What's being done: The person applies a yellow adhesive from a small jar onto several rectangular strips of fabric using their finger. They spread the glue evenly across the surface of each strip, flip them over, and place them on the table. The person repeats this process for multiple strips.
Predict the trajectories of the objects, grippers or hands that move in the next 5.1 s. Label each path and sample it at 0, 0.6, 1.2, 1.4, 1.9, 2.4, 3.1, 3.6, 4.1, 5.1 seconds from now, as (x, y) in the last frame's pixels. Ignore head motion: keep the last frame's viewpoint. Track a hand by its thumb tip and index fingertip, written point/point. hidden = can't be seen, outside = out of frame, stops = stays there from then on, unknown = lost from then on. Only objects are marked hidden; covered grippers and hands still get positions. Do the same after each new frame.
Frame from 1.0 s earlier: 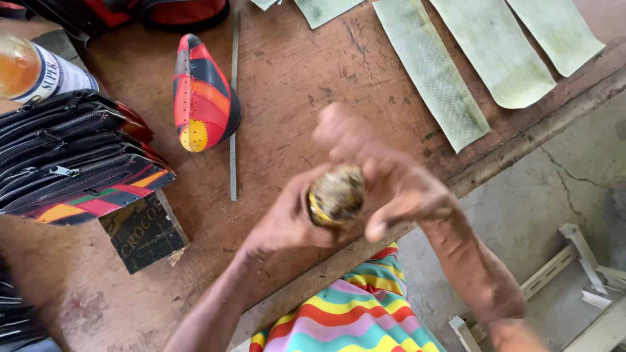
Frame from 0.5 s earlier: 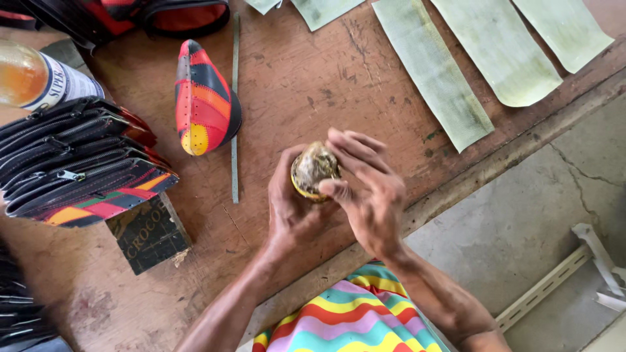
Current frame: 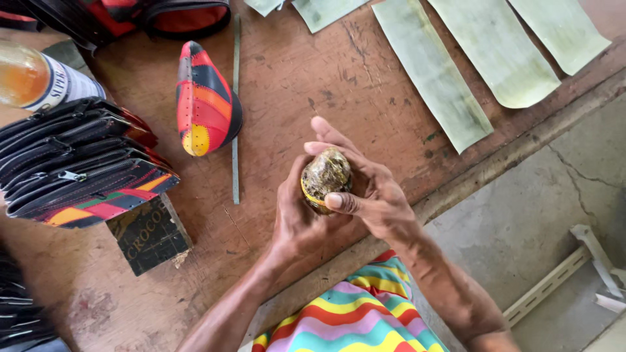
small glue jar with crusted yellow lid: (326, 182) (325, 178) (328, 178) (323, 170) (335, 179) (337, 190) (333, 177) (351, 183) (331, 174) (341, 179)
left hand: (350, 203)/(327, 159) (345, 198)/(327, 157) (341, 209)/(336, 157) (340, 193)/(324, 149) (337, 212)/(332, 151) (345, 216)/(342, 163) (342, 206)/(330, 152) (358, 204)/(340, 158) (354, 201)/(327, 153) (347, 196)/(321, 148)
right hand: (327, 202)/(314, 148) (325, 198)/(316, 145) (329, 203)/(321, 146) (324, 187)/(329, 143) (345, 201)/(337, 157) (355, 215)/(343, 166) (446, 137)/(345, 122) (352, 206)/(334, 125) (356, 217)/(344, 122) (358, 226)/(350, 112)

